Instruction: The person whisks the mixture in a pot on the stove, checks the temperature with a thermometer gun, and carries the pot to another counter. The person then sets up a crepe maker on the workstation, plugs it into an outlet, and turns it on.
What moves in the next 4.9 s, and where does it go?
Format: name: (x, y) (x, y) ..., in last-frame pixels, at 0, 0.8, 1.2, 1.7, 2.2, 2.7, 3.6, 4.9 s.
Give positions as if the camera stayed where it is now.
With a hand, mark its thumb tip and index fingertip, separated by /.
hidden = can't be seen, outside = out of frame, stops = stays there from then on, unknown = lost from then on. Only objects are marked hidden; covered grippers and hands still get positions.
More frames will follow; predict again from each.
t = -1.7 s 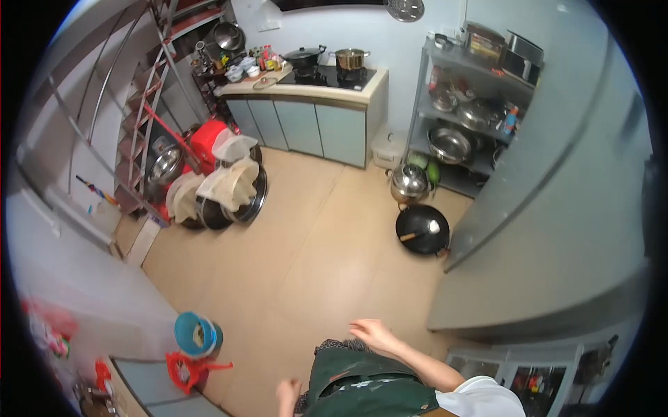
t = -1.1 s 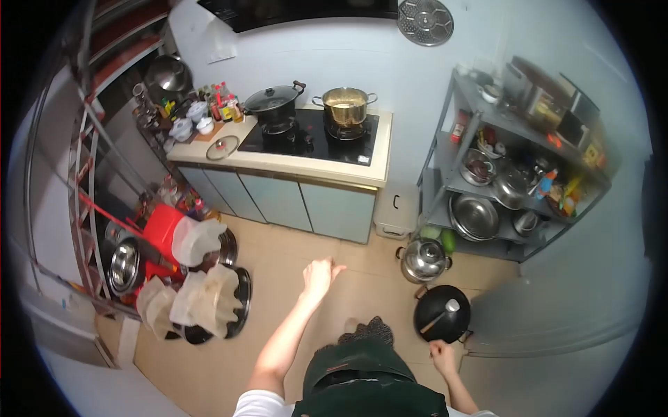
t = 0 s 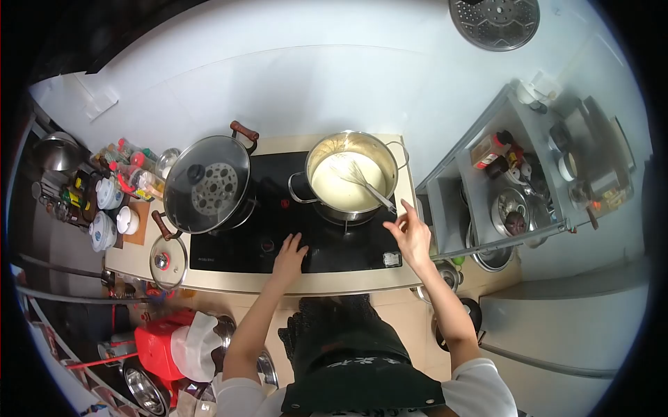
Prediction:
large steel balloon whisk: (367, 186) (363, 156) (387, 156) (400, 173) (407, 174) (413, 175) (423, 178) (424, 180)
left hand: (298, 259)/(306, 247) (305, 306)/(304, 292) (307, 305)/(307, 292) unknown
right hand: (391, 223)/(403, 205) (372, 151)/(380, 145) (407, 157)/(409, 152) (427, 180)/(428, 167) (434, 180)/(435, 172) (440, 185)/(441, 176) (451, 191)/(454, 180) (453, 192)/(455, 182)

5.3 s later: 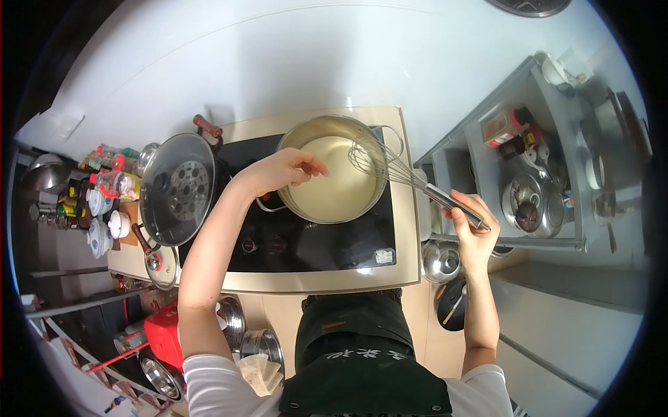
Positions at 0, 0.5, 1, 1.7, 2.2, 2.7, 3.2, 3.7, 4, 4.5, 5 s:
large steel balloon whisk: (414, 181) (388, 166) (380, 175) (348, 209) (342, 179) (362, 189) (351, 201) (346, 204) (364, 177) (336, 205) (360, 182)
left hand: (306, 182)/(321, 178) (262, 339)/(263, 330) (298, 356)/(306, 355) (309, 356)/(307, 364) (302, 352)/(297, 354) (299, 352)/(294, 353) (300, 349)/(295, 350) (300, 349)/(296, 350) (301, 349)/(297, 350) (305, 346)/(300, 348) (304, 347)/(302, 347)
right hand: (453, 209)/(454, 194) (435, 193)/(432, 177) (402, 202)/(403, 188) (350, 234)/(349, 220) (333, 202)/(335, 189) (357, 213)/(359, 201) (347, 223)/(348, 216) (347, 213)/(348, 203) (361, 197)/(361, 183) (338, 225)/(337, 212) (380, 195)/(378, 193)

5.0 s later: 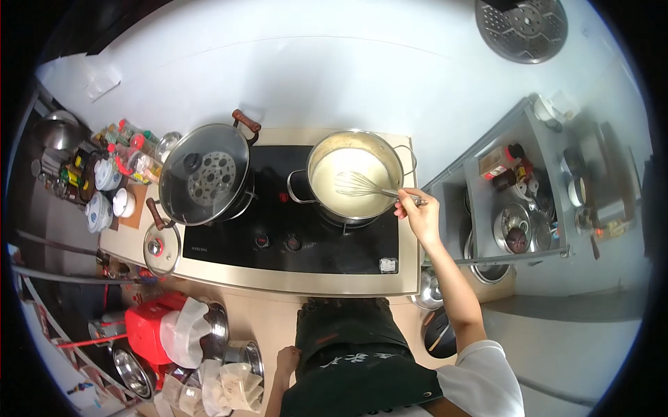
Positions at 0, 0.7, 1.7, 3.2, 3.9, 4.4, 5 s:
steel two-handled pot: (355, 176) (355, 176) (355, 176) (432, 259) outside outside outside
large steel balloon whisk: (378, 190) (365, 182) stops
left hand: (300, 350)/(298, 351) (301, 339)/(298, 336) (286, 229)/(287, 227) (374, 245)/(372, 241) outside outside outside
right hand: (400, 193)/(397, 194) (380, 374)/(377, 376) (436, 328)/(432, 330) (494, 280)/(492, 273) outside outside unknown

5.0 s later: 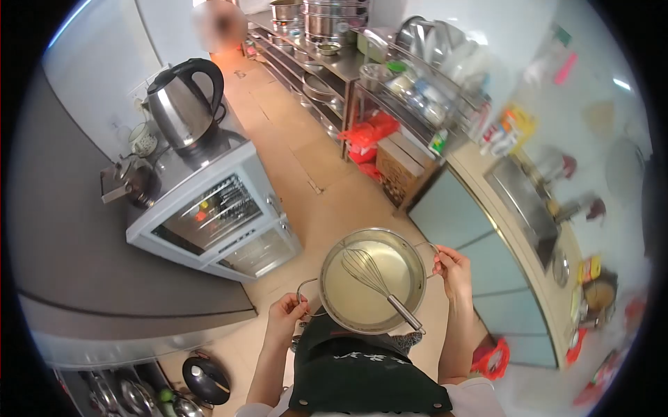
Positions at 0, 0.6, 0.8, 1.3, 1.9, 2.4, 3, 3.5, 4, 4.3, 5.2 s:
steel two-handled pot: (372, 280) (319, 81) (298, 59) (246, 43) (198, 47) (160, 63) (113, 99) (79, 140) (57, 178) (48, 191) (38, 208)
left hand: (305, 303)/(304, 302) (287, 105)/(287, 106) (275, 82)/(275, 84) (232, 56)/(233, 58) (194, 56)/(195, 57) (160, 70)/(161, 71) (116, 103)/(117, 104) (80, 147)/(80, 148) (57, 187)/(57, 188) (48, 203)/(48, 203) (38, 219)/(39, 219)
right hand: (441, 253)/(436, 247) (358, 71)/(354, 72) (327, 48)/(324, 50) (266, 35)/(264, 37) (206, 41)/(205, 43) (164, 59)/(163, 61) (113, 99)/(113, 102) (83, 136)/(83, 139) (61, 173)/(61, 175) (54, 183)/(54, 185) (42, 199)/(42, 200)

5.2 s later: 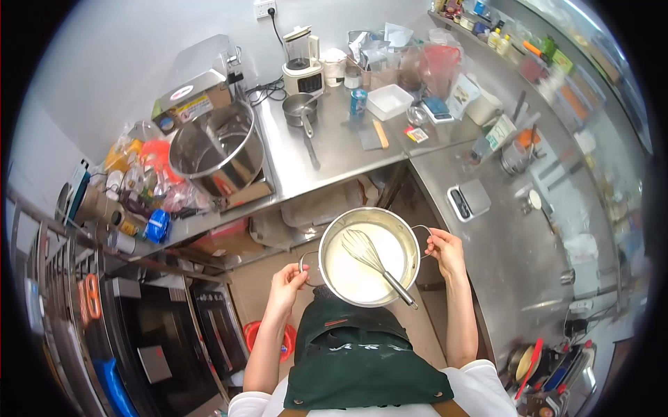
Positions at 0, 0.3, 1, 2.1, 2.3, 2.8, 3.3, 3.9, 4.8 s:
steel two-handled pot: (368, 256) (361, 162) (338, 112) (333, 106) (333, 106) (334, 116) (336, 120) (336, 125) (336, 132)
large steel balloon whisk: (380, 269) (380, 269) (380, 269) (337, 133) (355, 124) (354, 144) (337, 130) (342, 132) (338, 136)
left hand: (305, 272)/(307, 268) (310, 185)/(312, 182) (303, 141)/(302, 140) (286, 110)/(282, 105) (295, 125)/(290, 123) (303, 138)/(295, 137) stops
right hand: (433, 235)/(429, 229) (412, 153)/(409, 152) (369, 105)/(367, 107) (340, 116)/(342, 111) (356, 107)/(356, 105) (351, 118)/(351, 115) (340, 114)/(341, 111) (346, 117)/(347, 114) (338, 114)/(341, 114)

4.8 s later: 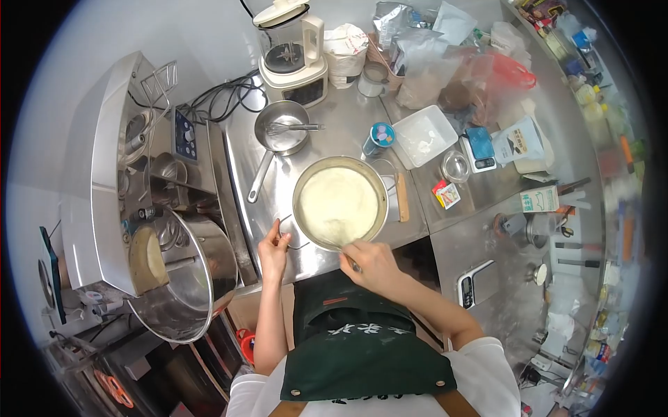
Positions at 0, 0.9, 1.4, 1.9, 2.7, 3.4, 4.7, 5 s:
steel two-handled pot: (339, 204) (334, 202) (330, 200) (367, 205) (340, 203) stops
large steel balloon whisk: (341, 246) (348, 239) (358, 223) (351, 201) stops
orange infrared thermometer gun: (628, 152) (628, 152) (628, 152) (629, 157) (508, 206) (394, 240) hidden (370, 248)
left hand: (289, 236)/(278, 221) (289, 236)/(279, 219) (308, 217)/(286, 198) (409, 215)/(388, 213) (504, 254)/(504, 246) (362, 269)/(357, 263) (290, 242)/(281, 236) (290, 242)/(280, 236)
right hand: (346, 257)/(351, 254) (363, 254)/(366, 252) (395, 238)/(396, 230) (627, 171)/(630, 164) (506, 239)/(504, 235) (389, 258)/(387, 251) unknown

